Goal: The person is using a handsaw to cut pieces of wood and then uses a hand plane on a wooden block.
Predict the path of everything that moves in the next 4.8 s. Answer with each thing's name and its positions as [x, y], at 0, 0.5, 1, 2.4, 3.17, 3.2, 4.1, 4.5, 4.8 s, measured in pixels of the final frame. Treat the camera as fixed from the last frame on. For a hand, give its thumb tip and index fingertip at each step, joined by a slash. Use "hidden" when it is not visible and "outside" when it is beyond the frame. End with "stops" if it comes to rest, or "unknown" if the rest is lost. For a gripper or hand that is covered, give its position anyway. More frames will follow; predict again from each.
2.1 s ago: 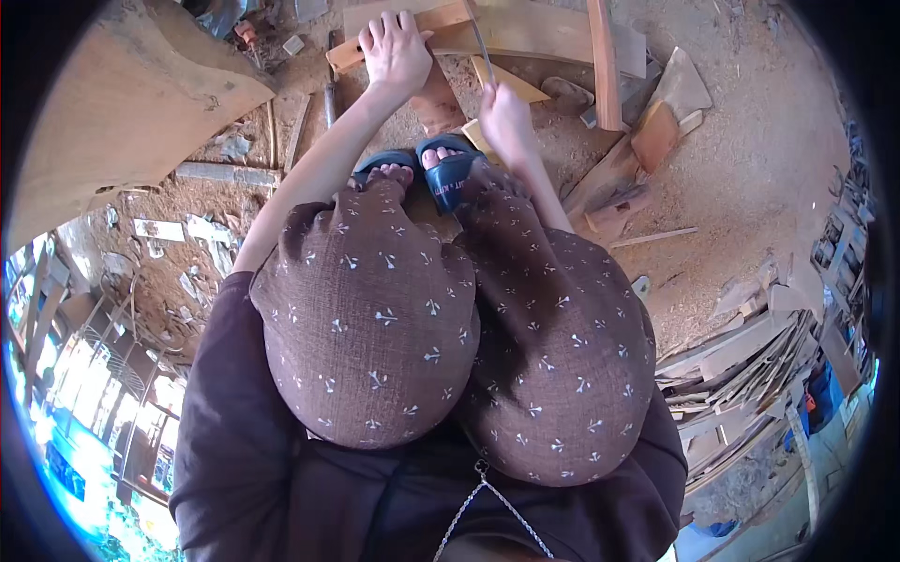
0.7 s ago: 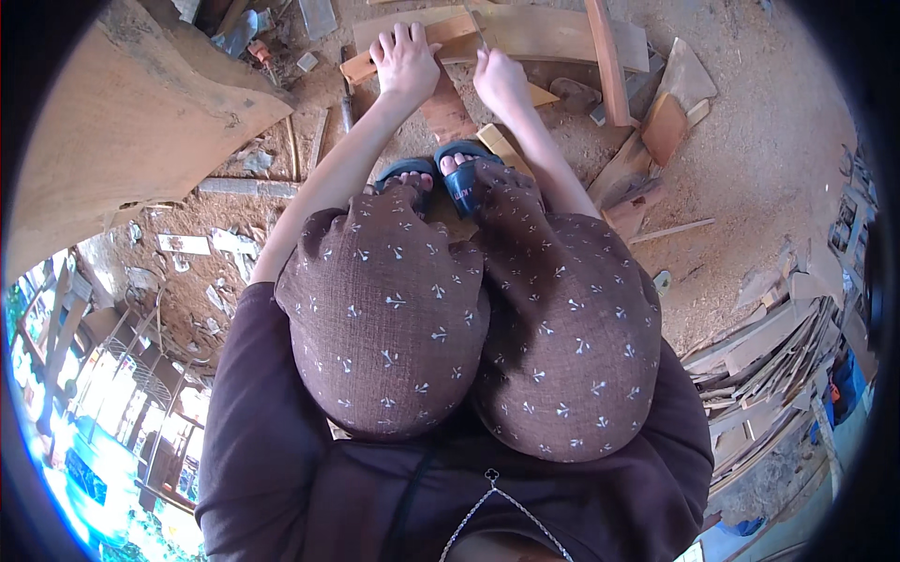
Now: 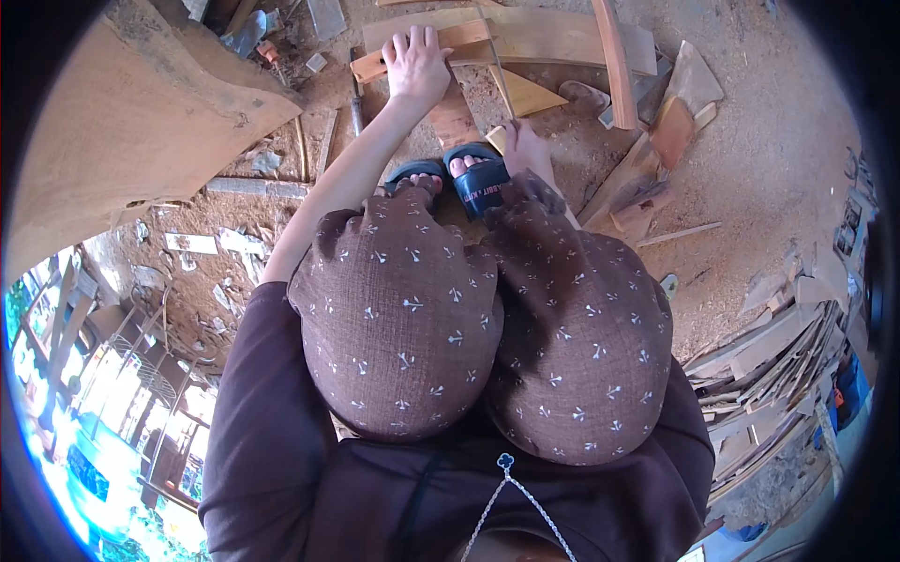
narrow-bladed handsaw: [501, 81] [502, 62] [500, 70] [495, 51] [490, 36] [491, 43] [492, 20] [495, 27] [503, 60]
left hand: [447, 52]/[429, 35] [445, 46]/[425, 32] [451, 44]/[429, 24] [452, 41]/[432, 29] [457, 40]/[439, 27] stops
right hand: [510, 124]/[514, 137] [507, 95]/[513, 106] [505, 101]/[508, 102] [506, 95]/[512, 100] [502, 72]/[507, 76] [500, 84]/[504, 88] [499, 49]/[504, 55] [501, 53]/[507, 59] [509, 101]/[514, 107]

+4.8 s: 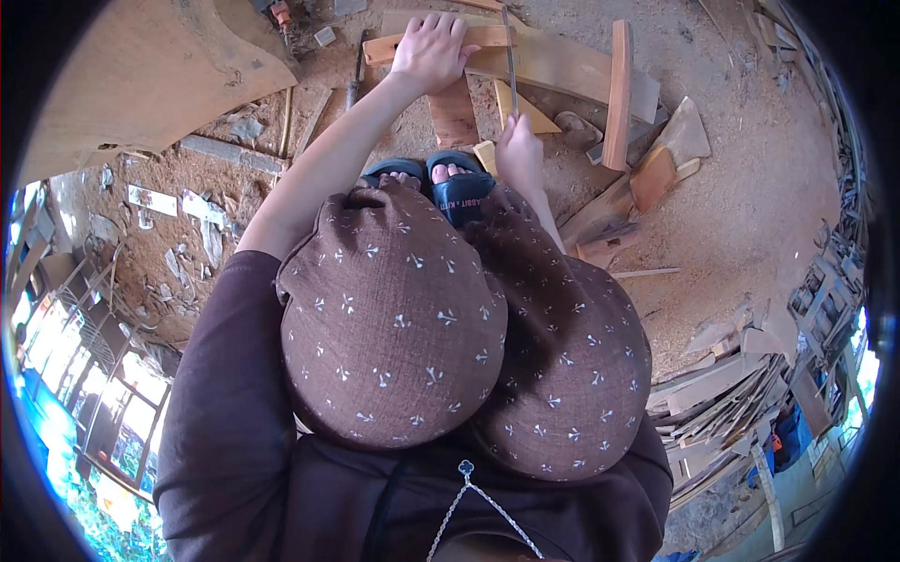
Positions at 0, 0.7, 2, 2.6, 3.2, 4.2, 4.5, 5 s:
narrow-bladed handsaw: [512, 77] [512, 66] [509, 44] [503, 58] [504, 70] [517, 92] [532, 89] [540, 93]
right hand: [506, 118]/[510, 124] [511, 110]/[515, 118] [507, 76]/[511, 85] [500, 95]/[504, 103] [504, 114]/[504, 122] [522, 135]/[522, 140] [545, 133]/[548, 144] [564, 143]/[564, 154]

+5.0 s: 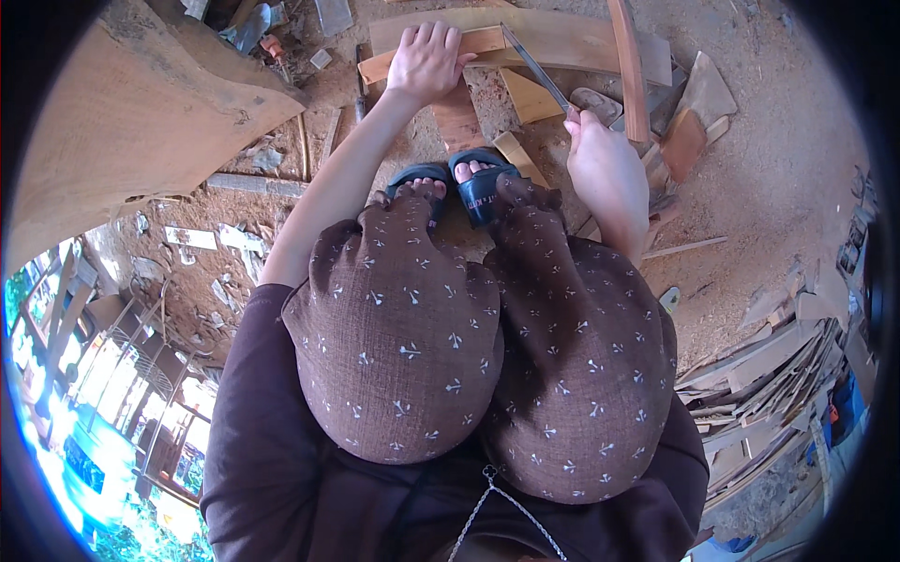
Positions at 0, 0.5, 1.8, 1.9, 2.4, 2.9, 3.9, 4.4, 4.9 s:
narrow-bladed handsaw: [543, 76] [551, 85] [583, 32] outside [526, 27] [507, 43] [513, 45] [518, 63] [516, 72]
left hand: [471, 54]/[453, 39] [469, 66]/[458, 46] [476, 65]/[471, 44] [479, 63]/[474, 40] [473, 53]/[456, 37] [473, 50]/[455, 30] [475, 50]/[456, 34] stops
right hand: [577, 124]/[582, 135] [592, 128]/[597, 143] [648, 28]/[685, 48] outside [544, 75]/[548, 78] [515, 86]/[520, 90] [517, 90]/[523, 95] [528, 111]/[535, 114] [523, 115]/[529, 114]

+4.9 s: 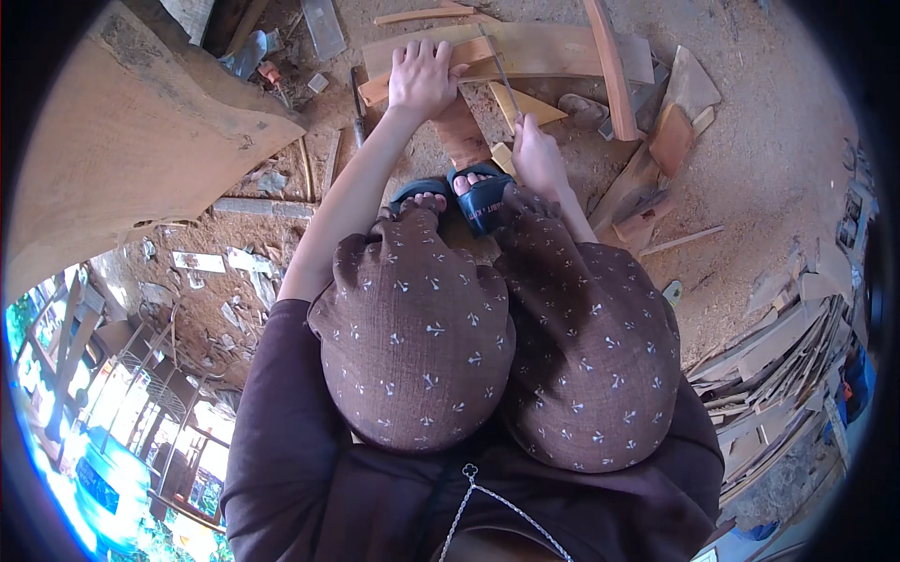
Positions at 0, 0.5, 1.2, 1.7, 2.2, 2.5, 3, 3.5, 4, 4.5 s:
narrow-bladed handsaw: [505, 81] [507, 82] [491, 37] [499, 55] [499, 45] [507, 87] stops
right hand: [515, 123]/[521, 121] [520, 127]/[524, 127] [502, 73]/[507, 78] [510, 99]/[513, 100] [505, 83]/[509, 85] [514, 129]/[518, 130] [511, 131]/[515, 130] [509, 129]/[514, 126] [514, 132]/[517, 131] [518, 133]/[518, 131]

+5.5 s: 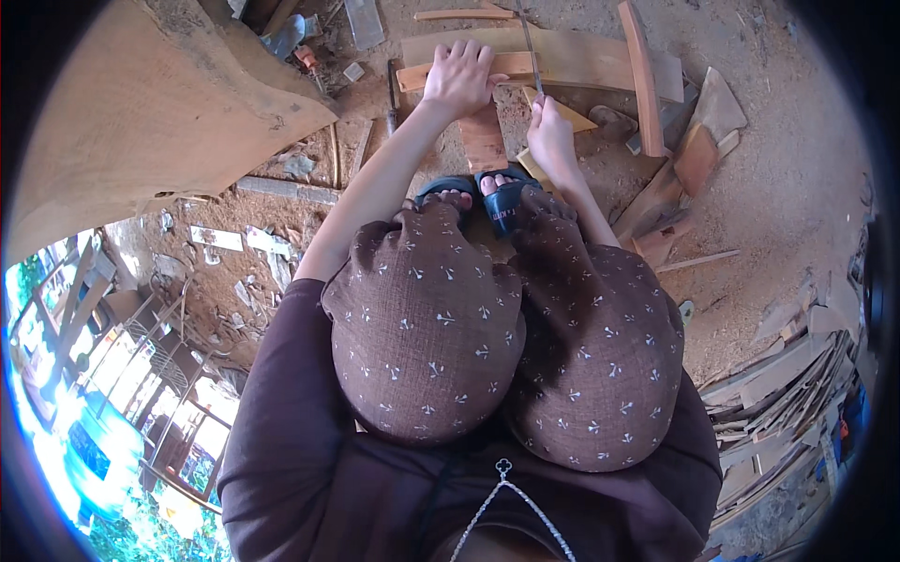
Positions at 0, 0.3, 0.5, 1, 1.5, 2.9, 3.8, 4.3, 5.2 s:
narrow-bladed handsaw: [534, 62] [543, 96] [545, 88] [531, 54] [531, 67] [539, 66] [537, 81] [543, 63] [544, 78]
left hand: [500, 75]/[485, 58] [503, 71]/[483, 55] [505, 65]/[485, 50] [496, 53]/[477, 33] [498, 61]/[477, 45] [497, 61]/[475, 46] [495, 62]/[471, 47] [504, 59]/[482, 42] [497, 57]/[475, 39]
right hand: [535, 106]/[535, 105] [549, 157]/[553, 154] [553, 147]/[553, 145] [537, 82]/[539, 82] [538, 110]/[540, 111] [544, 105]/[545, 102] [548, 118]/[547, 113] [552, 96]/[552, 95] [556, 119]/[556, 116]

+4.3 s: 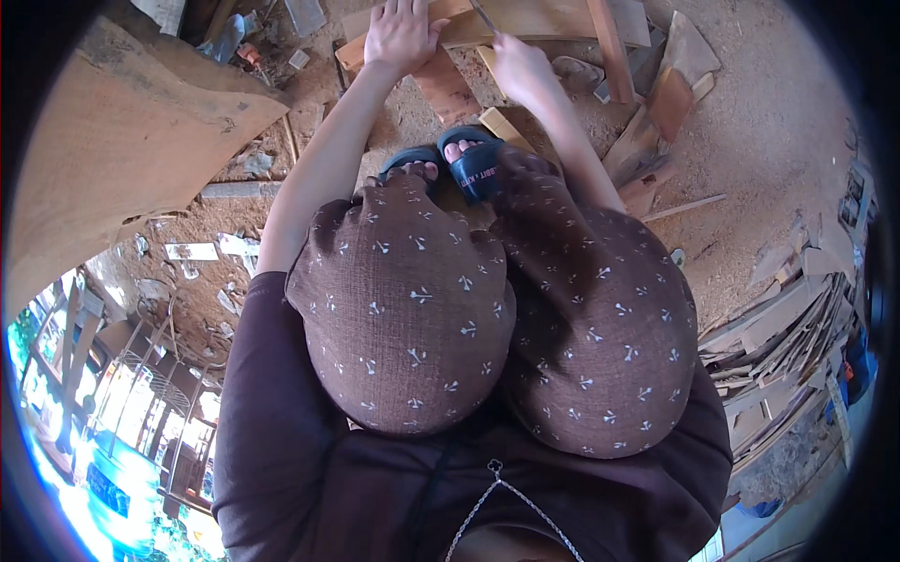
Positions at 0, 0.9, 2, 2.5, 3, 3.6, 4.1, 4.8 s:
narrow-bladed handsaw: [487, 20] [490, 35] [494, 22] [632, 9] outside outside outside outside
T-shaped joined wooden piece: [423, 48] [417, 50] [433, 56] [434, 33] [449, 20] [465, 64] [380, 43] [409, 52]
left hand: [444, 22]/[420, 9] [437, 21]/[412, 7] [450, 53]/[434, 29] [451, 36]/[443, 20] [473, 22]/[463, 7] [455, 5]/[448, 2] outside outside
right hand: [500, 52]/[500, 52] [508, 74]/[508, 72] [522, 54]/[517, 56] [624, 37]/[610, 48] [593, 38]/[581, 45] [581, 42]/[574, 44] [568, 45]/[565, 45] [557, 47]/[556, 47]

